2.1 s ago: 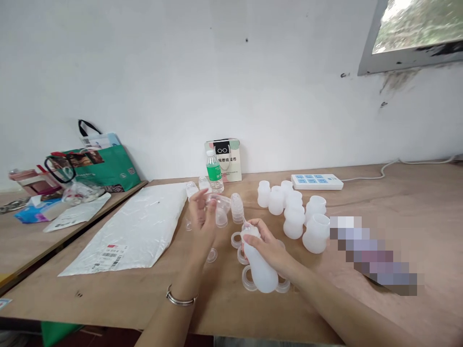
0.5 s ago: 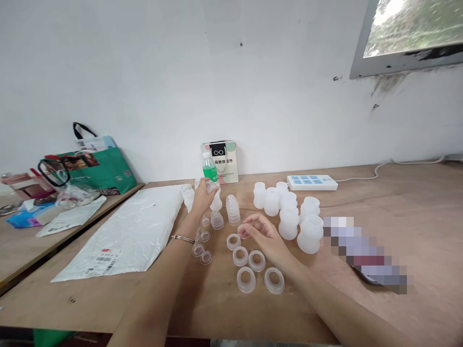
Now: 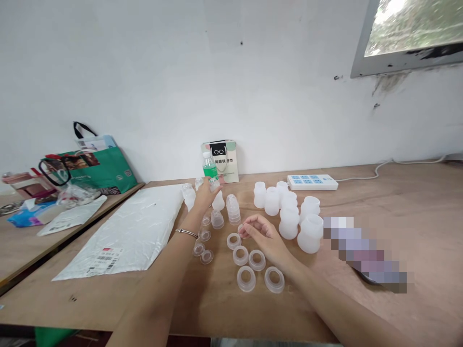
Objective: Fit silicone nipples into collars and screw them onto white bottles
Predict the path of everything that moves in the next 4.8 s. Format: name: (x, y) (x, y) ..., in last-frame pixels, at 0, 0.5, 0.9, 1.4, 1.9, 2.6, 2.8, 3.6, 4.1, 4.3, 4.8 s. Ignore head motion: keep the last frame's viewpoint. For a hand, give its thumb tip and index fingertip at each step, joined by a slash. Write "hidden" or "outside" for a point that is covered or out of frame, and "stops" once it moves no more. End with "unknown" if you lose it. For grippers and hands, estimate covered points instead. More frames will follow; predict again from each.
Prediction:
translucent screw collar: hidden (245, 231) (245, 231) (245, 232) (243, 220) (254, 224) (250, 231) (255, 241) (248, 233) stops
clear silicone nipple: (206, 256) (206, 256) (207, 256) (209, 256) (220, 246) (246, 222) (247, 231) (252, 240) (247, 232) stops
left hand: (221, 186)/(212, 178) (257, 202)/(257, 193) (257, 225)/(259, 226) (208, 256)/(209, 247) unknown
right hand: (244, 222)/(246, 227) (246, 232)/(246, 242) (252, 221)/(251, 230) (243, 243)/(237, 227) (242, 227)/(238, 211) (265, 223)/(253, 216) (264, 228)/(248, 228) (253, 239)/(254, 238) (252, 231)/(255, 233) stops

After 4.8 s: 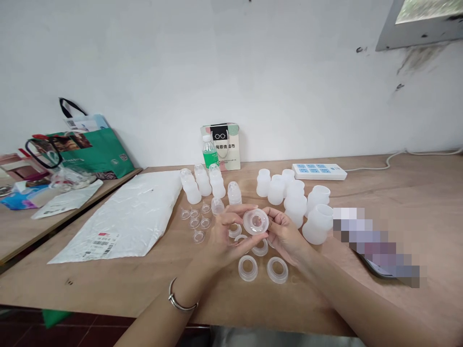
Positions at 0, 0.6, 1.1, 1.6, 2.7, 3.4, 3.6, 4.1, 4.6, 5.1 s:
translucent screw collar: (255, 222) (266, 218) (264, 225) (272, 217) (264, 220) (265, 212) (259, 208) (255, 165) (259, 163) (269, 187)
clear silicone nipple: (255, 222) (266, 218) (264, 225) (272, 214) (268, 215) (268, 205) (261, 200) (254, 155) (263, 152) (274, 182)
white baby bottle: (295, 211) (295, 211) (272, 205) (248, 200) (247, 240) (256, 237) (252, 233) (253, 195) (247, 194) (254, 199)
left hand: (264, 239)/(243, 227) (270, 253)/(258, 215) unknown
right hand: (259, 217)/(261, 220) (265, 211)/(260, 206) (260, 226)/(251, 220) (282, 215)/(273, 197) (255, 233)/(262, 214) (255, 214)/(264, 206) (262, 207)/(260, 203) (249, 173)/(265, 157) (245, 188)/(242, 149) (250, 214)/(262, 166)

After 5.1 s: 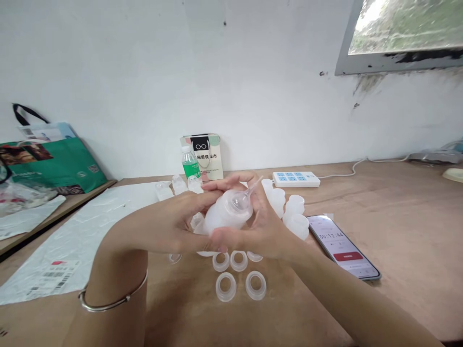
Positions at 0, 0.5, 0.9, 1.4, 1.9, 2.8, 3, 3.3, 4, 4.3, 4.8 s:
translucent screw collar: (237, 206) (232, 211) (237, 201) (246, 196) (239, 224) (244, 241) (245, 236) (243, 234) (244, 231) (249, 231) (243, 225)
clear silicone nipple: (241, 201) (234, 207) (242, 197) (249, 190) (239, 221) (245, 239) (246, 234) (244, 231) (245, 225) (251, 225) (245, 219)
white baby bottle: (223, 219) (216, 223) (217, 216) (232, 212) (230, 235) (236, 245) (236, 243) (235, 242) (236, 244) (240, 244) (237, 242)
left hand: (224, 243)/(231, 224) (221, 253)/(230, 223) (229, 240)/(232, 205) (244, 230)/(241, 197) (243, 245)/(243, 220) (244, 254)/(241, 233) (246, 258)/(244, 230) (244, 254)/(242, 232) (247, 258)/(243, 241) (248, 254)/(242, 243) (249, 251)/(243, 233)
right hand: (211, 240)/(226, 187) (219, 241)/(208, 197) (215, 217)/(226, 193) (222, 205)/(233, 189) (229, 241)/(228, 213) (227, 258)/(241, 232) (230, 258)/(236, 225) (233, 251)/(243, 227) (233, 244)/(241, 226) (235, 238)/(249, 225) (243, 231)/(238, 217)

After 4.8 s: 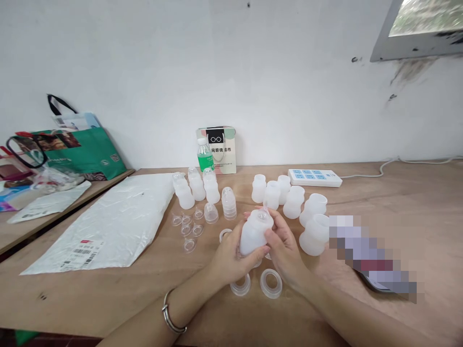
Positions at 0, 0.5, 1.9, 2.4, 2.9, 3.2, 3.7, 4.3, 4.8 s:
translucent screw collar: (261, 221) (272, 206) (257, 238) (249, 243) (249, 244) (250, 242) (248, 238) (239, 222) (254, 192)
clear silicone nipple: (263, 214) (273, 194) (256, 232) (245, 240) (247, 243) (248, 240) (245, 235) (235, 215) (254, 186)
white baby bottle: (254, 237) (272, 239) (263, 245) (257, 252) (257, 251) (257, 249) (254, 247) (248, 236) (252, 206)
clear bottle cap: (211, 212) (211, 212) (232, 235) (238, 238) (243, 240) (246, 240) (244, 235) (235, 216) (254, 187)
left hand: (266, 248)/(259, 229) (217, 210)/(234, 215) (227, 249)/(231, 218) (238, 254)/(242, 218) unknown
right hand: (262, 227)/(257, 212) (281, 202)/(263, 208) (243, 258)/(251, 234) (237, 268)/(245, 239) (238, 269)/(247, 237) (239, 270)/(246, 230) (236, 264)/(245, 220) (239, 252)/(248, 216) (248, 209)/(255, 201)

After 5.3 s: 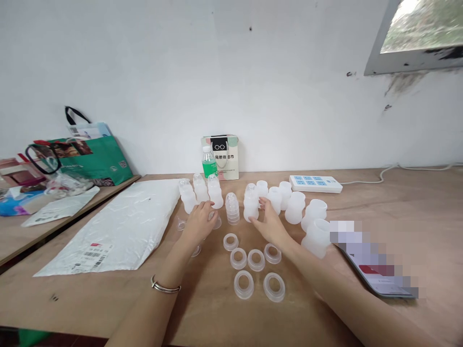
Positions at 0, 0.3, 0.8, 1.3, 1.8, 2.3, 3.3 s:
translucent screw collar: (273, 254) (273, 254) (273, 253) (258, 227) (249, 228) (257, 249) (256, 256)
clear silicone nipple: (203, 233) (203, 233) (203, 233) (201, 232) (226, 217) (247, 241) (252, 249)
left hand: (214, 211)/(215, 206) (213, 209)/(214, 204) (202, 225)/(201, 224) (201, 231)/(204, 230) (226, 221)/(234, 212) (253, 257)/(248, 250) (262, 270)/(254, 253)
right hand: (251, 217)/(256, 199) (310, 245)/(332, 229) (276, 255)/(268, 244) (256, 233)/(253, 219) (259, 223)/(246, 217) (268, 250)/(253, 231) (257, 253)/(261, 255)

